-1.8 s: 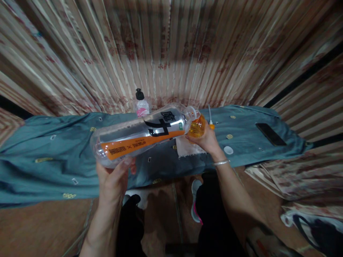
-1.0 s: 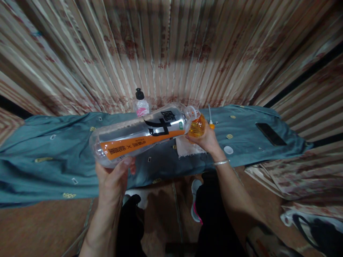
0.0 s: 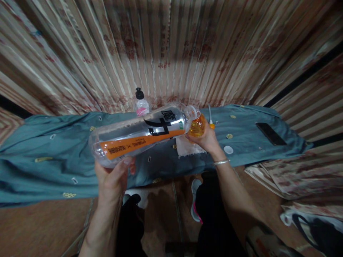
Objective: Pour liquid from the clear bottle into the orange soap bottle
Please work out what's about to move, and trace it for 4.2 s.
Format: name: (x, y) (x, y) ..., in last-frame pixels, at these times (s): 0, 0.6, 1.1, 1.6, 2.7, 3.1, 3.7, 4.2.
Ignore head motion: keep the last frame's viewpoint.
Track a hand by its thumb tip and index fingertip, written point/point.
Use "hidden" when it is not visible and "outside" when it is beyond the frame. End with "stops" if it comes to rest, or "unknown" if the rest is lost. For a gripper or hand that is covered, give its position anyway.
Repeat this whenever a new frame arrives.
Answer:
clear plastic bottle with orange and silver label: (143, 135) (143, 135) (144, 134) (142, 133) (142, 126) (140, 128) stops
left hand: (134, 156)/(121, 148) (134, 155)/(121, 146) (134, 155)/(122, 145) (131, 154)/(121, 144) (134, 143)/(122, 141) (133, 145)/(122, 140) (134, 145)/(123, 144) (131, 146)/(123, 143)

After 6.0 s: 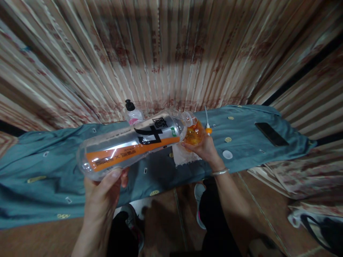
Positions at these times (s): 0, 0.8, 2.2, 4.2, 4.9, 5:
left hand: (121, 166)/(116, 154) (125, 167)/(119, 156) (125, 167)/(118, 155) (125, 165)/(120, 155) (126, 166)/(118, 164) (126, 166)/(118, 162)

